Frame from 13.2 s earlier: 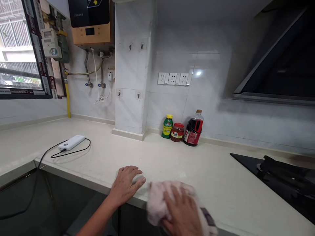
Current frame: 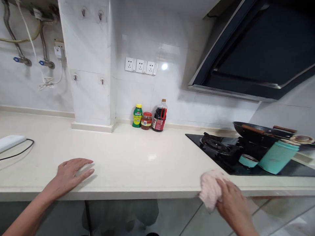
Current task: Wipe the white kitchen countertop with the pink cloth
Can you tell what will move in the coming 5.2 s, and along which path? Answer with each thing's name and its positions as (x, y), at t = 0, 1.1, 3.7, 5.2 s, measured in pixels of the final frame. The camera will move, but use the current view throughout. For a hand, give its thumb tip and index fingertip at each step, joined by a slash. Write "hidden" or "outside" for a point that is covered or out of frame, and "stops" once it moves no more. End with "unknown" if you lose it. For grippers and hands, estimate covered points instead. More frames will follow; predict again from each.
pink cloth with purple label: (213, 188) (182, 157) (157, 141) (118, 152)
left hand: (92, 170)/(93, 164) (90, 175)/(92, 166) (59, 170)/(61, 167) (57, 165)/(59, 163)
right hand: (211, 193)/(209, 180) (175, 153)/(178, 147) (145, 137)/(153, 136) (110, 154)/(114, 148)

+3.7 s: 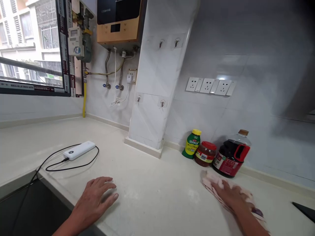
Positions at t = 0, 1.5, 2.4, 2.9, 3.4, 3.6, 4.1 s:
pink cloth with purple label: (229, 195) (171, 191) outside outside outside outside outside
left hand: (114, 195)/(115, 189) (114, 190)/(115, 184) (114, 189)/(114, 186) (115, 191)/(115, 186) (115, 192)/(114, 188) stops
right hand: (206, 178)/(217, 178) (161, 192)/(165, 182) outside unknown

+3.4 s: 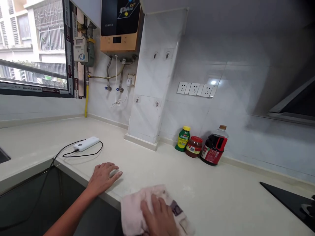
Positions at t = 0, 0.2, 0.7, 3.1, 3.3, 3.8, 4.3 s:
pink cloth with purple label: (151, 210) (137, 205) (164, 200) hidden (145, 204) (145, 189) (146, 187)
right hand: (150, 230)/(142, 204) (131, 209)/(130, 195) (178, 184)/(180, 180) unknown

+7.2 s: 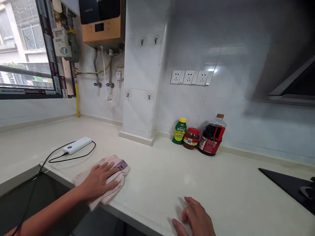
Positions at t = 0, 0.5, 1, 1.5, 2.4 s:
pink cloth with purple label: (105, 178) (114, 156) (119, 147) (97, 190) (136, 155)
left hand: (117, 182)/(120, 170) (126, 155)/(125, 148) (132, 146)/(129, 143) (110, 199)/(115, 183) (150, 154)/(144, 147)

